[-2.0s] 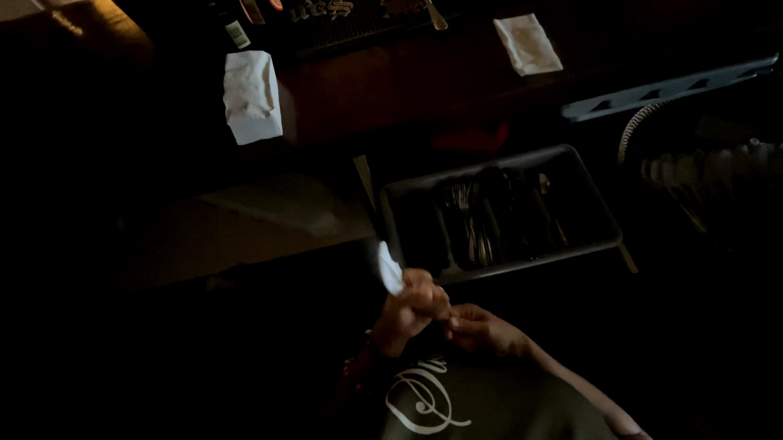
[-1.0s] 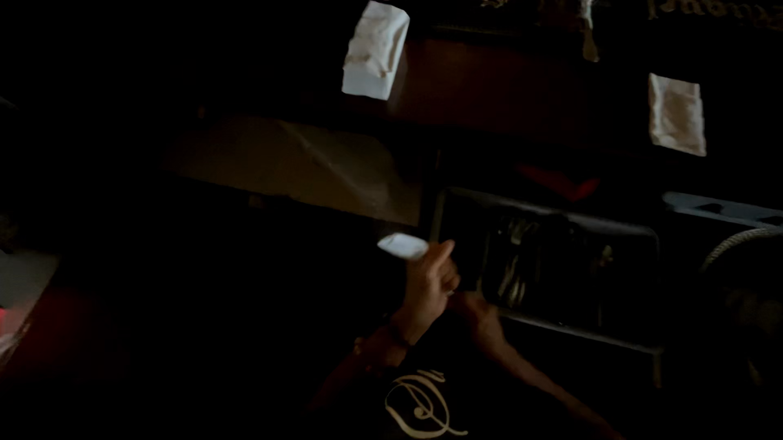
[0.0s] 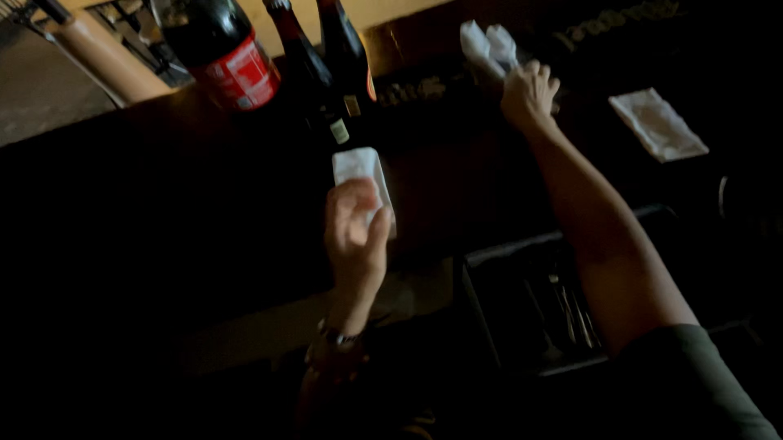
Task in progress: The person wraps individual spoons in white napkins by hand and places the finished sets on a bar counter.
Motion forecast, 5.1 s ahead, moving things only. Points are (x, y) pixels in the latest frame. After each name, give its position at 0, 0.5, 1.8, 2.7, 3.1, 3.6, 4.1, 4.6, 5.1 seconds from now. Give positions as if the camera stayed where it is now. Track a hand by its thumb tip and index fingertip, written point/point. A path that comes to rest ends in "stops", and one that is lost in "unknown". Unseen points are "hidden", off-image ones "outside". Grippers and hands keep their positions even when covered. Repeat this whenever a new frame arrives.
white paper napkin: hidden hidden (373, 118) (548, 153) (564, 168) (582, 135) (531, 154) (531, 164) (586, 147)
white paper napkin: hidden hidden hidden (461, 138) (490, 137) (457, 174) (435, 186) (439, 181) (495, 164)
left hand: (388, 211)/(376, 190) (384, 173)/(355, 162) (352, 135)/(330, 123) (472, 150)/(479, 142) (516, 166)/(512, 141) (472, 176)/(477, 171) (453, 177)/(450, 171) (407, 163)/(456, 160) (459, 167)/(429, 149)
right hand: (515, 79)/(519, 73) (473, 146)/(477, 134) (537, 306)/(527, 296) (518, 159)/(504, 137) (507, 164)/(501, 154) (574, 118)/(578, 118) (484, 165)/(497, 145) (494, 178)/(499, 133) (498, 160)/(516, 158)

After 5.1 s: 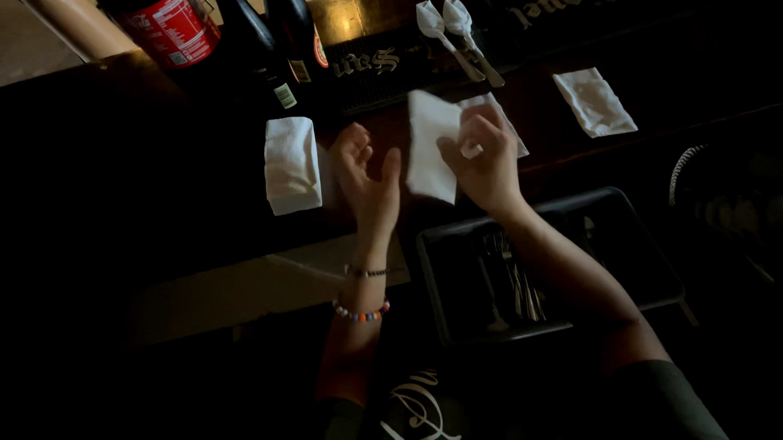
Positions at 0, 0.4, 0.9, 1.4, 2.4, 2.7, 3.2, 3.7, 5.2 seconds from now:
white paper napkin: (434, 147) (442, 175) (465, 177) (443, 149) (449, 129) (444, 136) (483, 111) (477, 129) (462, 155)
white paper napkin: (595, 103) (595, 103) (595, 103) (595, 103) (595, 103) (595, 103) (595, 103) (595, 103) (480, 131)
left hand: (394, 148)/(362, 130) (418, 166)/(430, 160) (430, 168)/(442, 165) (438, 156)/(443, 155) (459, 145)/(459, 139) (452, 142)/(458, 147) (436, 105)/(438, 114) (430, 153)/(426, 135) (463, 161)/(462, 149)
right hand: (437, 143)/(455, 141) (449, 184)/(442, 167) (464, 169)/(460, 158) (451, 162)/(441, 156) (461, 179)/(462, 116) (464, 183)/(461, 120) (534, 72)/(527, 83) (512, 103)/(514, 101) (497, 145)/(510, 136)

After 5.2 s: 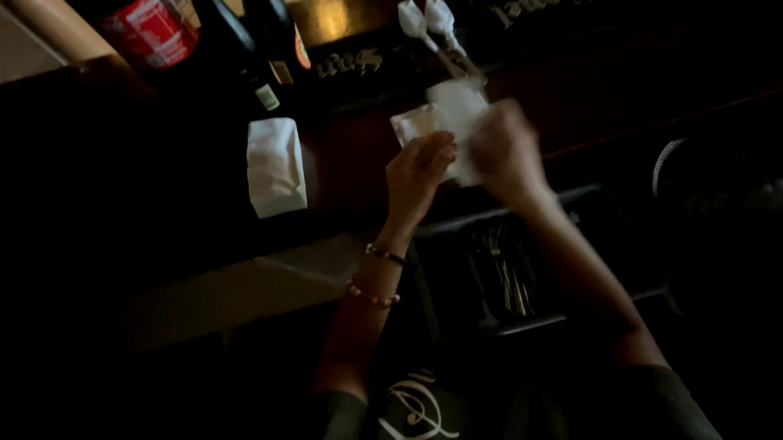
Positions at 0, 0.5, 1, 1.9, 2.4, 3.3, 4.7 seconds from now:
white paper napkin: (461, 122) (385, 164) (330, 212) (484, 88) (471, 117) (445, 134) (457, 163)
left hand: (447, 153)/(446, 141) (403, 176)/(408, 168) (411, 201)/(377, 139) (425, 153)/(415, 128) (427, 157)/(425, 141) (416, 142)/(423, 134) (491, 325)/(491, 313)
right hand: (480, 136)/(493, 127) (417, 188)/(427, 162) (409, 182)/(400, 186) (512, 73)/(515, 78) (488, 94)/(497, 100) (473, 107)/(485, 99) (490, 304)/(497, 296)

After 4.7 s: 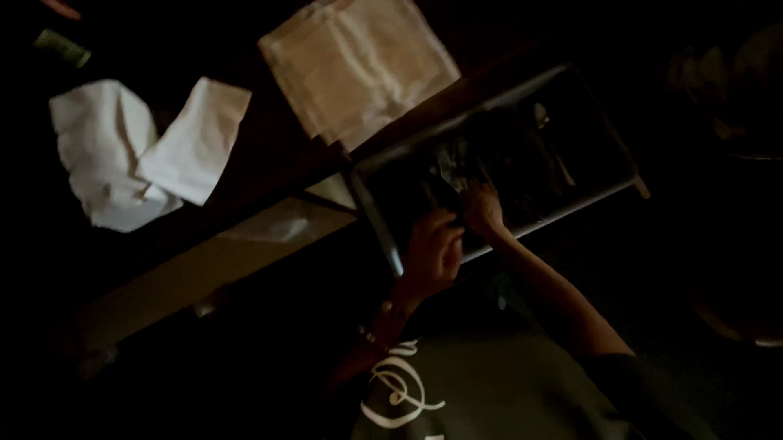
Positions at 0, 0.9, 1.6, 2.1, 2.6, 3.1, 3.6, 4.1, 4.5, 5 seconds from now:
white paper napkin: (358, 67) (358, 67) (358, 67) (358, 67) (397, 35) (397, 32) (448, 41) (530, 185) (522, 198) (517, 220)
metal spoon and fork pair: hidden (438, 161) (455, 196) outside (410, 1) outside (485, 80) (515, 218) (516, 228) (502, 241)
left hand: (462, 238)/(461, 225) (443, 156)/(417, 124) (457, 171)/(461, 169) outside (326, 21)/outside outside (428, 27)/(410, 18) (519, 180)/(518, 172) (510, 193)/(519, 183) (510, 196)/(512, 191)
right hand: (466, 201)/(474, 191) (464, 207)/(461, 184) (460, 217)/(456, 216) (613, 31)/outside outside/(438, 1) (440, 2)/(404, 1) (501, 83)/(495, 96) (503, 235)/(499, 234) (539, 227)/(625, 199) (509, 173)/(545, 136)

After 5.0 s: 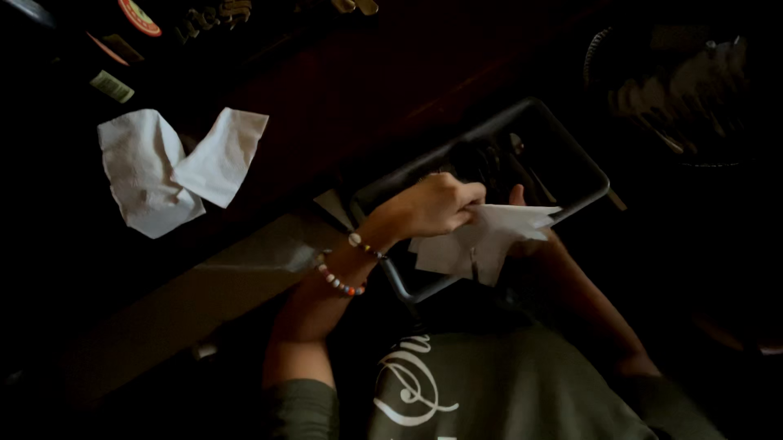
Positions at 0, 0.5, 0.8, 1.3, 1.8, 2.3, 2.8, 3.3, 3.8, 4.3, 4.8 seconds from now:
white paper napkin: (483, 238) (471, 229) (471, 243) (455, 245) (460, 244) (467, 246) (475, 249) (462, 245) (453, 247) (459, 249) (452, 232)
metal spoon and fork pair: (473, 259) (471, 257) (474, 269) hidden hidden hidden hidden hidden hidden hidden (455, 261)
left hand: (473, 218)/(474, 213) (473, 210)/(488, 198) (475, 222)/(473, 220) (486, 229)/(495, 186) (474, 224)/(489, 162) (451, 238)/(448, 222) (477, 254)/(458, 227) (435, 266)/(441, 244) (457, 232)/(456, 220) (463, 234)/(457, 222) (452, 217)/(451, 213)
right hand: (468, 198)/(492, 164) (468, 232)/(479, 239) (502, 210)/(500, 211) (470, 224)/(494, 223) (480, 213)/(478, 190) (463, 212)/(464, 203) (465, 218)/(462, 206) (469, 223)/(460, 206) (465, 229)/(466, 228) (458, 234)/(475, 200) (447, 213)/(450, 191)

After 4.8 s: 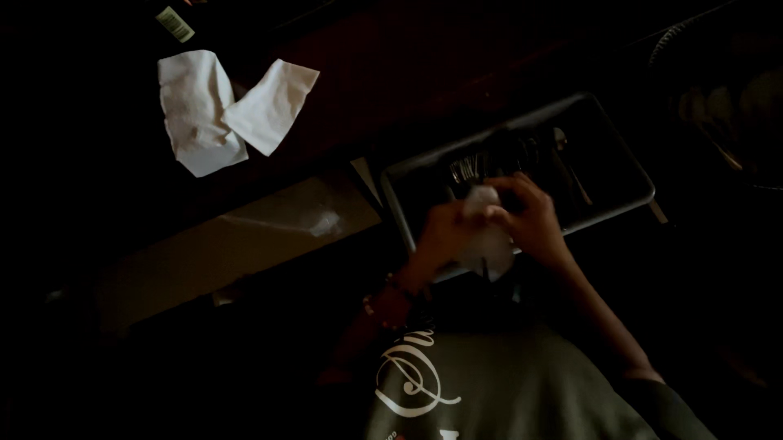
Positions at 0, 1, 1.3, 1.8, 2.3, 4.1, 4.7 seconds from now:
white paper napkin: (486, 230) (438, 184) (436, 182) (448, 198) (434, 184) (427, 177) (419, 208)
metal spoon and fork pair: (485, 259) hidden hidden (473, 220) (481, 202) (452, 218) (453, 243)
left hand: (487, 215)/(486, 210) (449, 183)/(448, 184) (451, 184)/(451, 191) (453, 185)/(457, 178) (446, 175)/(447, 174) (461, 189)/(441, 206) (472, 237)/(447, 244)
right hand: (484, 210)/(490, 188) (454, 194)/(457, 199) (446, 212)/(451, 217) (482, 235)/(465, 224) (462, 197)/(454, 182) (467, 253)/(465, 263) (481, 270)/(478, 278)

